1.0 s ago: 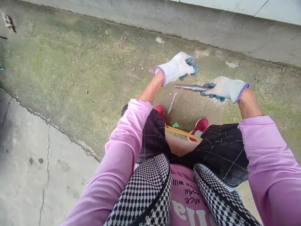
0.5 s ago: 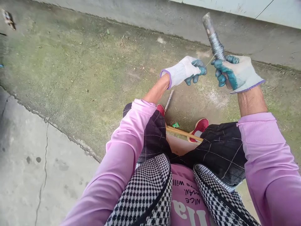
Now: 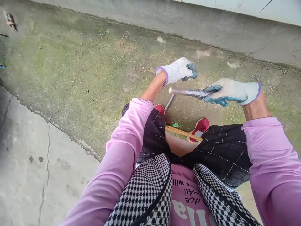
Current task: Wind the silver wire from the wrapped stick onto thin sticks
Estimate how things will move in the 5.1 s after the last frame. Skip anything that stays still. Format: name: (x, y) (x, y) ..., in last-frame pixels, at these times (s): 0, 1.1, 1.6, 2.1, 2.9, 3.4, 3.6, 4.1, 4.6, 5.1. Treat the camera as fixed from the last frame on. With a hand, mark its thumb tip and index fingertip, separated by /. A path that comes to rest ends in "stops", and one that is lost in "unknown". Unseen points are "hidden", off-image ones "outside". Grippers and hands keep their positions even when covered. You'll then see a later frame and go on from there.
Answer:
thick wooden stick wound with silver wire: (198, 94) (203, 84) (208, 76) (215, 55) (207, 79) (208, 68) (198, 93) (208, 68) (208, 76) (206, 81)
left hand: (192, 76)/(195, 79) (191, 79)/(191, 78) (203, 83)/(200, 83) (203, 75)/(203, 76) (202, 84)/(196, 87) (197, 76)/(197, 79) (187, 79)/(189, 81) (196, 81)/(197, 81) (194, 75)/(195, 77) (195, 83)/(195, 84)
right hand: (201, 104)/(204, 100) (205, 97)/(206, 93) (210, 83)/(215, 85) (214, 70)/(215, 70) (212, 86)/(217, 87) (204, 86)/(208, 82) (202, 101)/(205, 100) (208, 80)/(214, 81) (206, 92)/(205, 86) (211, 88)/(217, 89)

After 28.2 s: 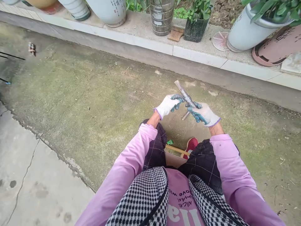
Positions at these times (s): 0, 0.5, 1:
right hand: (185, 109)/(185, 107) (189, 111)/(182, 116) (182, 107)/(186, 108)

